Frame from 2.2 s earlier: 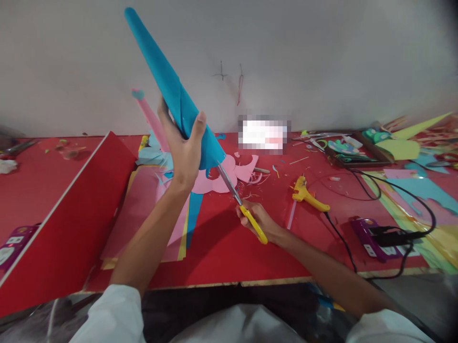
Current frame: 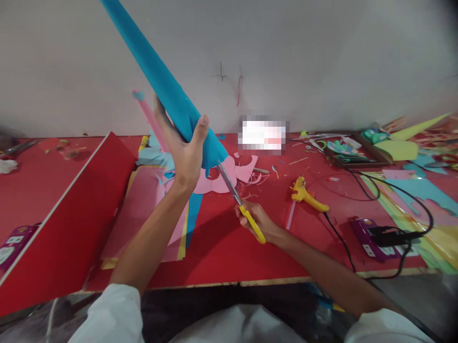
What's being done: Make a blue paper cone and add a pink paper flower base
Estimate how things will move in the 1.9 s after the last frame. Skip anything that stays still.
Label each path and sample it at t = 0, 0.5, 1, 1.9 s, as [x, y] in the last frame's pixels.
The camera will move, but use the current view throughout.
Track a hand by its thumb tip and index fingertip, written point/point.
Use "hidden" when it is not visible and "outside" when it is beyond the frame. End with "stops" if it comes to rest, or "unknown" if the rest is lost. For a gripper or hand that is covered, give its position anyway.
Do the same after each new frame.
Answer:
left hand: [206, 116]/[177, 87] [208, 120]/[167, 88] [201, 114]/[170, 84] [192, 115]/[192, 98]

